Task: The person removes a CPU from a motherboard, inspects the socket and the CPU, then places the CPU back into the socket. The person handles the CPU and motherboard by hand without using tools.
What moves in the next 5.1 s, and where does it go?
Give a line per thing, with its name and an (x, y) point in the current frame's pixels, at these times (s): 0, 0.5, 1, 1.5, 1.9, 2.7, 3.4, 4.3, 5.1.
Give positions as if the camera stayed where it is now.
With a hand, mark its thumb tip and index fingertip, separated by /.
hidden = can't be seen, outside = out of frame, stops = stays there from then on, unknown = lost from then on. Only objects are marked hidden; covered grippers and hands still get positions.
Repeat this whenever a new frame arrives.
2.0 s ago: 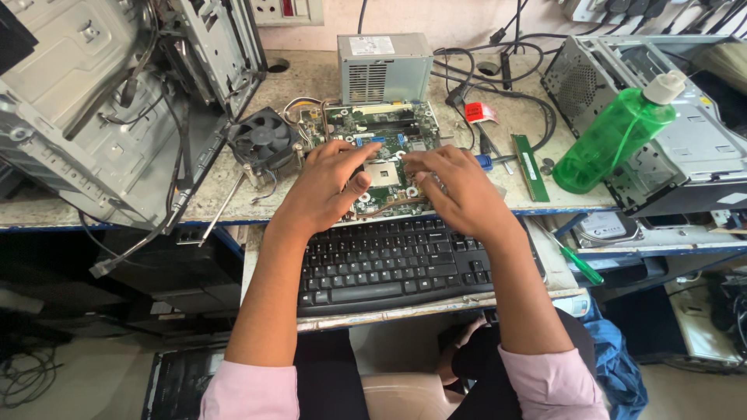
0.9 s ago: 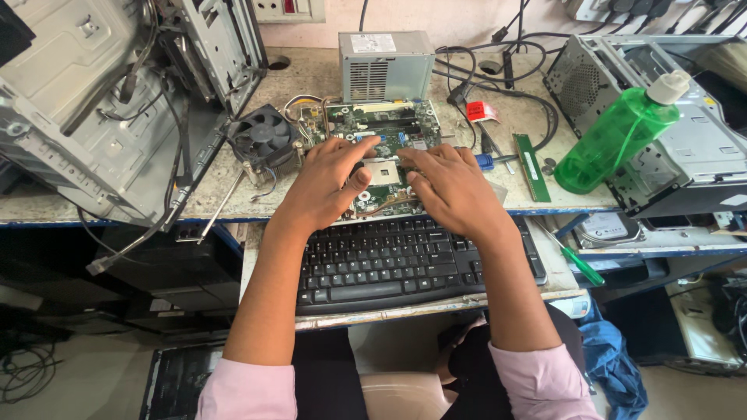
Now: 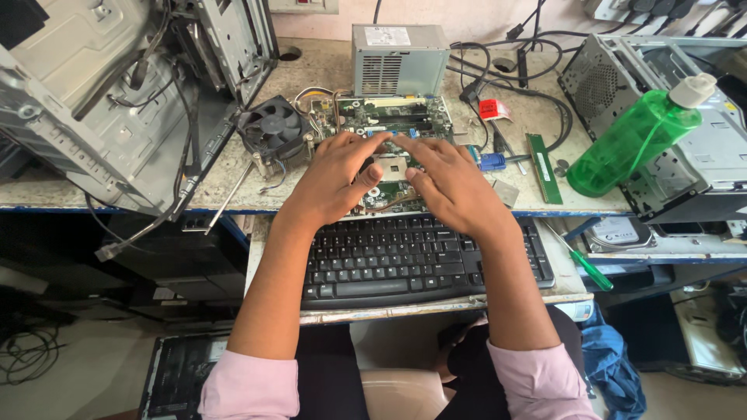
right hand: (414, 174)/(400, 137) (431, 176)/(415, 159) (429, 178)/(413, 160) (428, 180)/(412, 162) (425, 179)/(411, 165) (381, 209)/(393, 178) (376, 212)/(388, 173) (375, 205)/(391, 175) (376, 211)/(392, 179)

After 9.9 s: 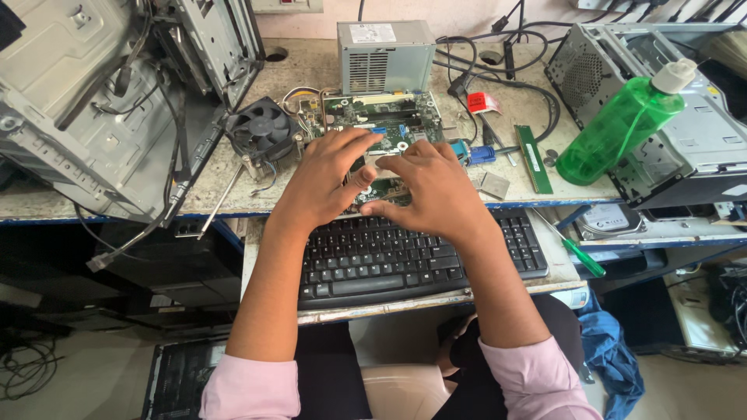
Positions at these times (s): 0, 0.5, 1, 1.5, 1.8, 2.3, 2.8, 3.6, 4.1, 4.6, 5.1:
square CPU chip: (494, 186) (494, 186) (494, 186) (494, 186) (499, 190) (503, 174) (353, 221) (348, 212) stops
left hand: (376, 175)/(377, 134) (378, 174)/(376, 135) (379, 175)/(378, 134) (391, 180)/(380, 142) (402, 198)/(391, 158) (409, 202)/(397, 173) (394, 192)/(410, 152) (396, 217)/(406, 161) (399, 219)/(401, 169) (394, 219)/(402, 169) (402, 220)/(400, 170)
right hand: (363, 214)/(380, 163) (364, 215)/(380, 159) (390, 209)/(400, 156) (498, 206)/(505, 162) (497, 205)/(498, 163) (496, 192)/(501, 152) (361, 241)/(355, 215) (358, 235)/(345, 194) (361, 234)/(348, 184) (358, 237)/(344, 188) (361, 235)/(352, 185)

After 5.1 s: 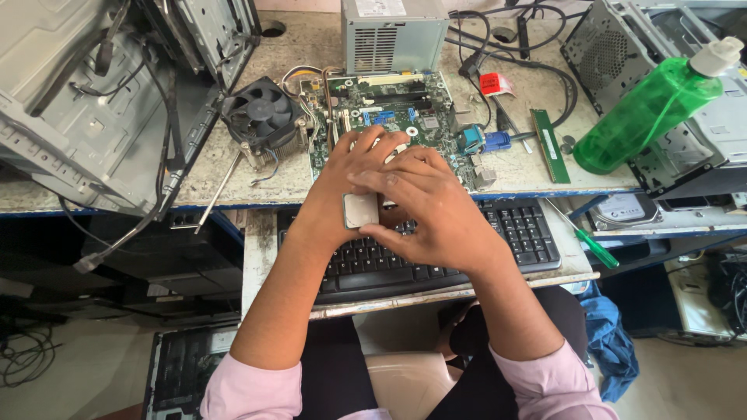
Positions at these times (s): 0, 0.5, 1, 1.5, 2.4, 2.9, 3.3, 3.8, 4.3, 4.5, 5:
square CPU chip: (361, 209) (378, 200) (552, 162) (520, 173) (523, 181) stops
left hand: (411, 214)/(409, 160) (417, 214)/(411, 163) (426, 201)/(413, 140) (428, 199)/(415, 142) (424, 203)/(414, 147) (426, 203)/(413, 148) (424, 191)/(416, 143) (363, 127)/(371, 101) (374, 127)/(376, 107) (382, 129)/(381, 110) (387, 131)/(384, 115)
right hand: (369, 232)/(360, 179) (388, 226)/(389, 164) (543, 185)/(559, 127) (524, 193)/(522, 153) (527, 205)/(532, 170) (526, 208)/(532, 171) (527, 209)/(532, 172) (550, 160)/(550, 145) (544, 144)/(542, 135) (538, 145)/(538, 138) (540, 151)/(542, 143)

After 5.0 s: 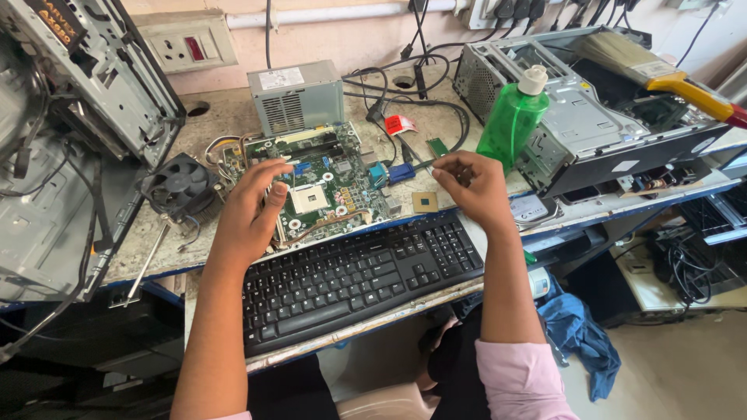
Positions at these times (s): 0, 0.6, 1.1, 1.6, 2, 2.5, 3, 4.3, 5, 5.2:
right hand: (436, 174)/(437, 167) (439, 225)/(437, 189) (432, 226)/(431, 203) (433, 224)/(430, 204) (431, 223)/(430, 206) (428, 227)/(425, 208) (429, 226)/(424, 198) (430, 229)/(427, 206) (432, 226)/(430, 197) (433, 223)/(433, 196)

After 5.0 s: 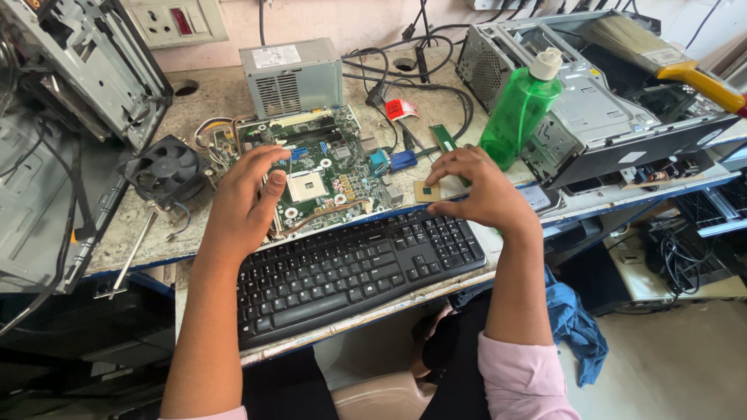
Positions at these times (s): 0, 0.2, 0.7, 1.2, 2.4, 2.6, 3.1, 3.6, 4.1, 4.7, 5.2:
right hand: (432, 215)/(431, 185) (433, 212)/(434, 184) (432, 209)/(431, 180) (432, 208)/(429, 169) (431, 212)/(428, 172) (432, 215)/(426, 169) (433, 218)/(425, 166) (481, 189)/(488, 176) (614, 154)/(572, 177) (462, 152)/(441, 171) (438, 211)/(439, 175)

